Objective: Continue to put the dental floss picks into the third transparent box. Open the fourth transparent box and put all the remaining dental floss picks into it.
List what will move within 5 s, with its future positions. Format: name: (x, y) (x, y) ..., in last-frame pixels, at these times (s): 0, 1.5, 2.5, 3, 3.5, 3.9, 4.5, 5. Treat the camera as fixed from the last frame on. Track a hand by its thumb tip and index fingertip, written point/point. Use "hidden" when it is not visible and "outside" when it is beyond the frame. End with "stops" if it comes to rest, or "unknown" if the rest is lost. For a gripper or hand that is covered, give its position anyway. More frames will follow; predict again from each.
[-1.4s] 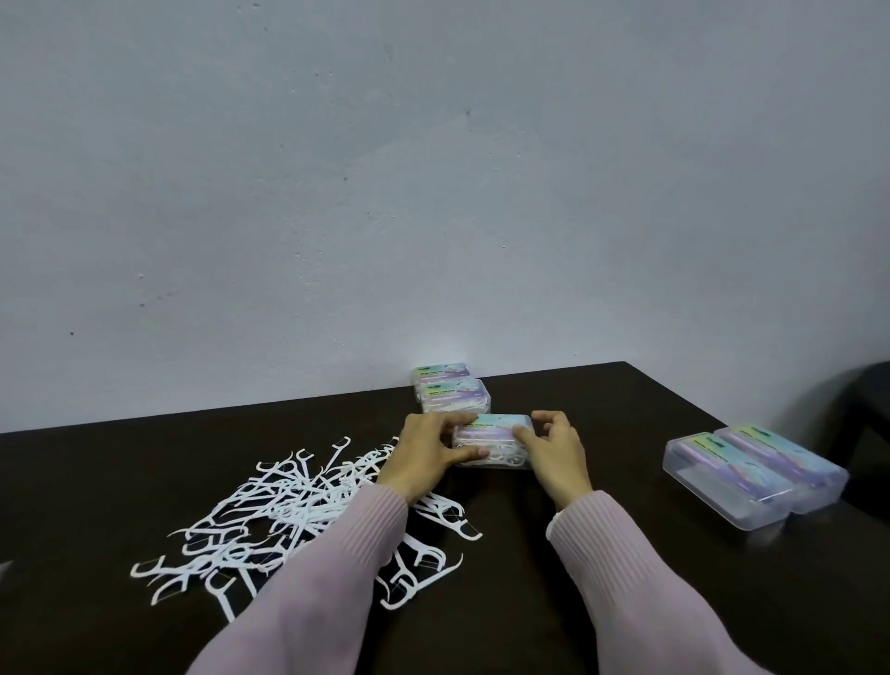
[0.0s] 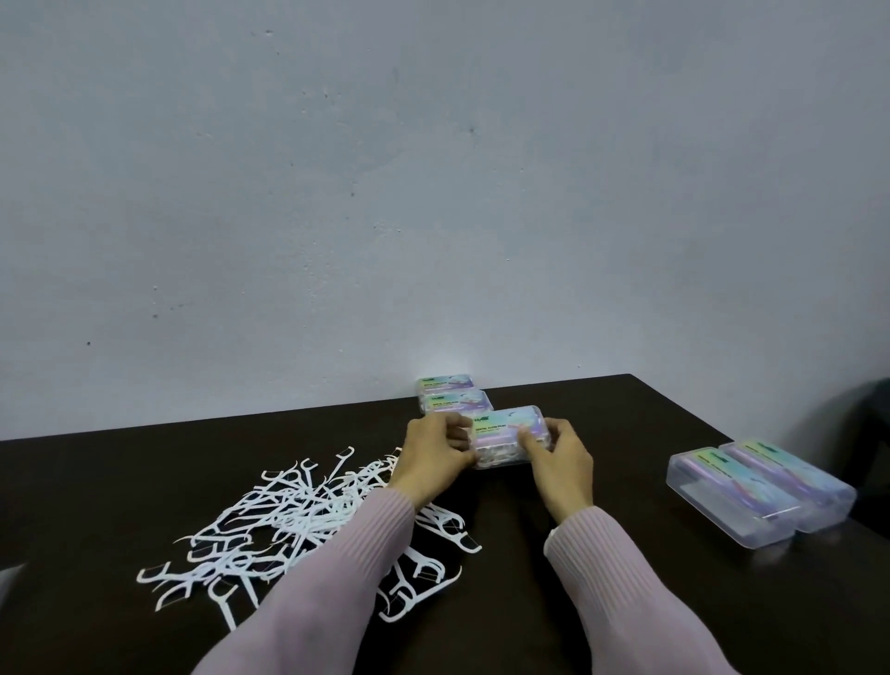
clear labeled box full of floss picks: (506, 436) (505, 385) stops
clear plastic box with hinged lid: (731, 497) (731, 497) (725, 488) (613, 466) (479, 433) (489, 432) (495, 435) (505, 453)
left hand: (477, 453)/(468, 418) (460, 400)/(474, 389) (692, 451)/(688, 440) (583, 438)/(580, 432) (451, 425)/(459, 405) (476, 440)/(475, 427) (462, 426)/(460, 401) (444, 423)/(458, 383)
right hand: (522, 427)/(537, 416) (518, 394)/(541, 381) (732, 460)/(749, 436) (599, 468)/(624, 435) (462, 436)/(485, 396) (473, 422)/(489, 399) (484, 430)/(508, 406) (500, 469)/(534, 417)

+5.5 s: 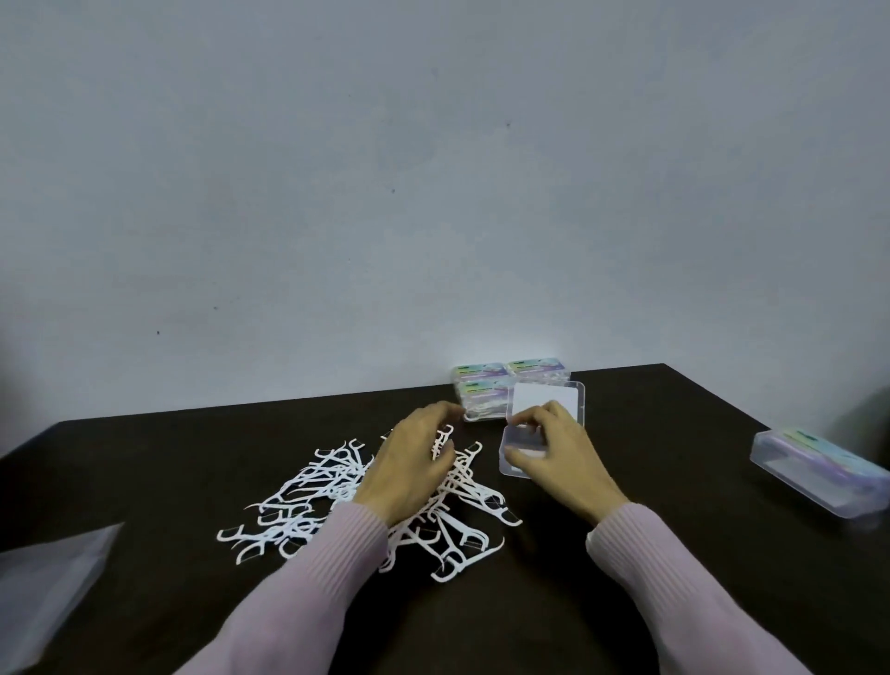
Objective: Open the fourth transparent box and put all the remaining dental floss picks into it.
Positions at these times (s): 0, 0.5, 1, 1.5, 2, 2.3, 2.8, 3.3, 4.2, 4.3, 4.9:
pile of white floss picks: (355, 501) (400, 497) (396, 500) (391, 500) (386, 501) (380, 503) (371, 508) (363, 500) stops
small bunch of white floss picks: hidden hidden hidden (444, 465) (452, 437) (456, 435) (529, 407) (517, 453) (540, 463) stops
few white floss picks: hidden hidden hidden hidden hidden hidden (363, 479) (486, 417) (533, 457) (532, 459) hidden
left hand: (453, 435)/(467, 402) (391, 520)/(376, 464) (385, 524)/(386, 474) (373, 496)/(380, 473) (349, 504)/(363, 483) (357, 500)/(361, 490) (369, 475)/(373, 477) (477, 421)/(480, 415) (534, 446)/(532, 434) (537, 446)/(533, 429) (427, 463)/(432, 462)
right hand: (500, 444)/(504, 418) (451, 491)/(454, 460) (451, 481)/(443, 473) (453, 464)/(450, 452) (468, 439)/(464, 426) (472, 438)/(467, 427) (537, 414)/(530, 401) (532, 444)/(520, 424) (566, 427)/(552, 428) (561, 426)/(549, 426) (452, 522)/(471, 482)

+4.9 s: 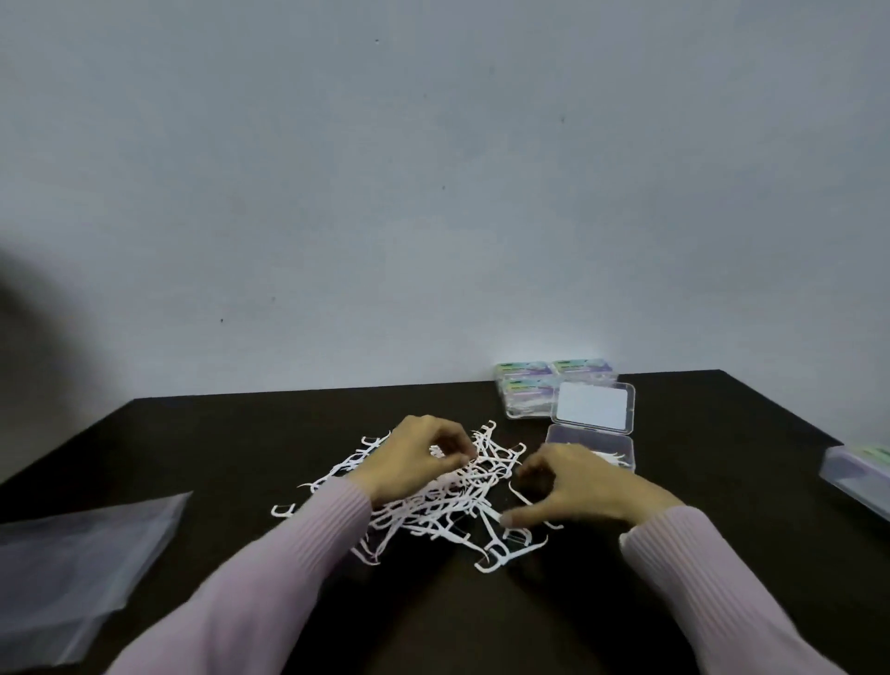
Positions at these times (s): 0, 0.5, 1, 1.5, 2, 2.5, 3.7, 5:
pile of white floss picks: (438, 494) (406, 509) (411, 497) (418, 490) (428, 485) (436, 490) (398, 478) (398, 478)
small bunch of white floss picks: hidden hidden hidden hidden (413, 483) (422, 459) (578, 400) (570, 392)
small bunch of white floss picks: hidden hidden hidden hidden (473, 499) (506, 469) (594, 446) (589, 462)
left hand: (472, 457)/(477, 456) (353, 568)/(383, 490) (399, 513)/(403, 482) (420, 509)/(415, 475) (416, 499)/(413, 478) (424, 469)/(416, 460) (582, 420)/(573, 410) (577, 405)/(571, 412)
right hand: (496, 516)/(516, 479) (476, 554)/(490, 502) (462, 515)/(473, 502) (472, 505)/(474, 498) (472, 512)/(474, 498) (513, 474)/(504, 463) (600, 435)/(610, 414) (633, 430)/(650, 406)

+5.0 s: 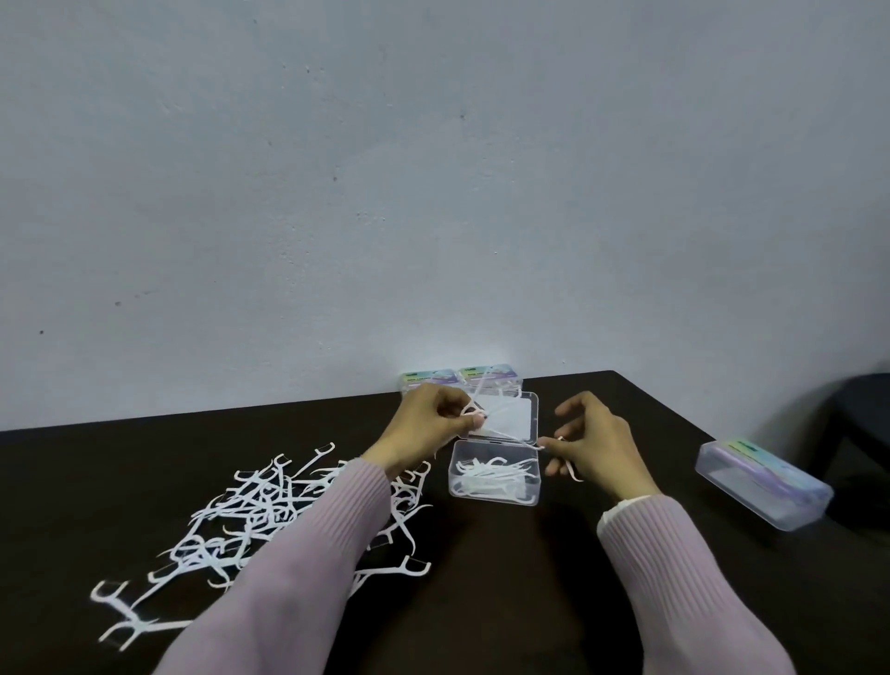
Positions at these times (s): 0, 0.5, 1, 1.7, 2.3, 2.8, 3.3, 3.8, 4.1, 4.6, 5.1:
pile of white floss picks: (271, 526) (271, 526) (271, 526) (271, 526) (271, 526) (271, 526) (271, 526) (304, 533) (290, 538) (307, 538) (321, 532)
small bunch of white floss picks: (476, 404) (469, 439) (477, 436) (441, 416) (472, 410) (484, 400) (475, 462) hidden hidden hidden hidden
left hand: (483, 417)/(476, 426) (476, 436)/(476, 423) (474, 431)/(472, 415) (465, 399)/(465, 387) (492, 395)/(490, 386) (492, 386)/(487, 378) (418, 414)/(423, 400) (260, 581)/(283, 505) (167, 628)/(227, 536) (247, 562)/(259, 534) (270, 552)/(293, 494)
right hand: (537, 439)/(553, 413) (533, 431)/(517, 422) (534, 432)/(508, 405) (491, 430)/(499, 415) (482, 423)/(484, 413) (494, 401)/(480, 426) (483, 442)/(480, 436) (360, 539)/(350, 461) (357, 516)/(351, 490) (351, 489)/(346, 478) (369, 481)/(361, 469)

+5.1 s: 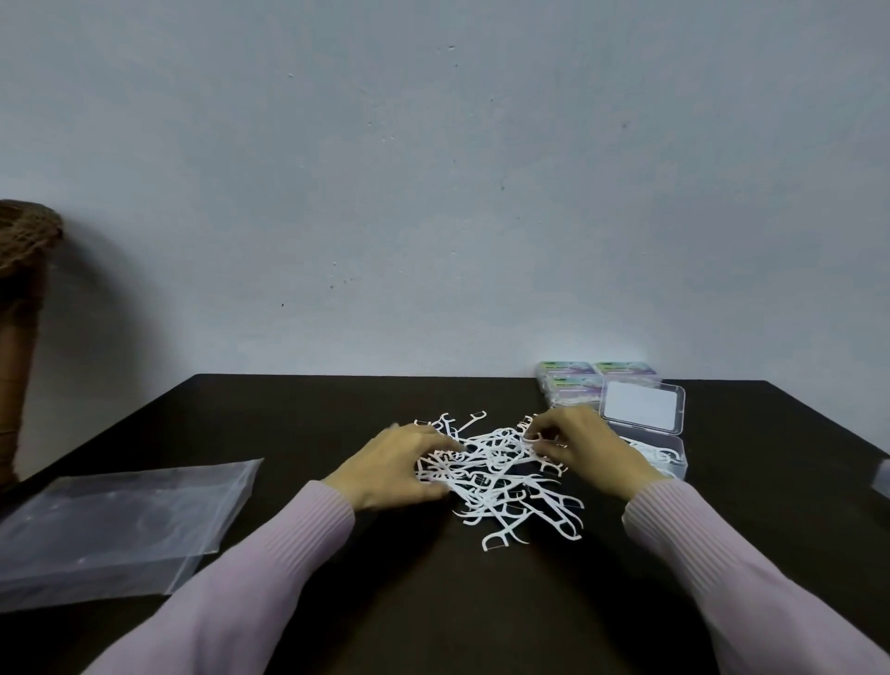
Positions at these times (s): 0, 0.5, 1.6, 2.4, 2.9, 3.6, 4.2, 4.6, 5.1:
pile of white floss picks: (494, 470) (506, 469) (472, 455) stops
small bunch of white floss picks: (531, 440) (544, 424) (650, 436) (680, 449) (680, 424) (662, 406) (654, 395) (657, 392) (694, 418)
few white floss picks: hidden (465, 470) (617, 401) (633, 446) hidden hidden hidden hidden hidden
left hand: (453, 479)/(466, 441) (456, 471)/(454, 471) (608, 396)/(603, 399) (643, 418)/(637, 404) (613, 434)/(627, 423) (661, 415)/(654, 414) (633, 398)/(638, 392) (641, 401)/(645, 395) (647, 421)/(659, 412)
right hand: (529, 440)/(520, 430) (549, 423)/(542, 414) (660, 426)/(652, 412) (692, 458)/(697, 457) (697, 425)/(685, 416) (674, 408)/(664, 395) (675, 412)/(669, 403) (675, 409)/(667, 394) (683, 395)/(671, 401)

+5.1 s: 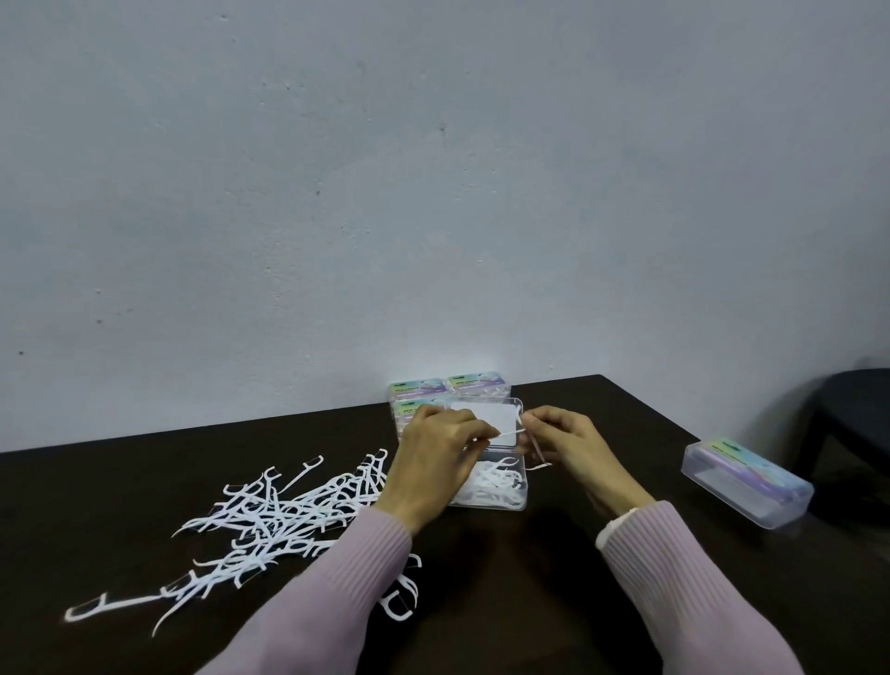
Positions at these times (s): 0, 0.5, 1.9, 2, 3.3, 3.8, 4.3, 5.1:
pile of white floss picks: (285, 529) (285, 529) (285, 529) (285, 529) (299, 536) (304, 538) (311, 534) (304, 534)
small bunch of white floss picks: (530, 436) (534, 411) (497, 473) hidden hidden hidden hidden hidden
left hand: (488, 444)/(498, 433) (480, 444)/(486, 435) (482, 444)/(481, 457) (472, 431)/(474, 447) (149, 590)/(176, 569) (276, 554)/(274, 533) (287, 592)/(293, 527) (278, 593)/(285, 516)
right hand: (518, 413)/(508, 421) (536, 412)/(539, 411) (511, 439)/(511, 439) (497, 451)/(497, 451) (357, 559)/(356, 539) (326, 588)/(317, 505) (331, 571)/(325, 510) (338, 551)/(339, 524)

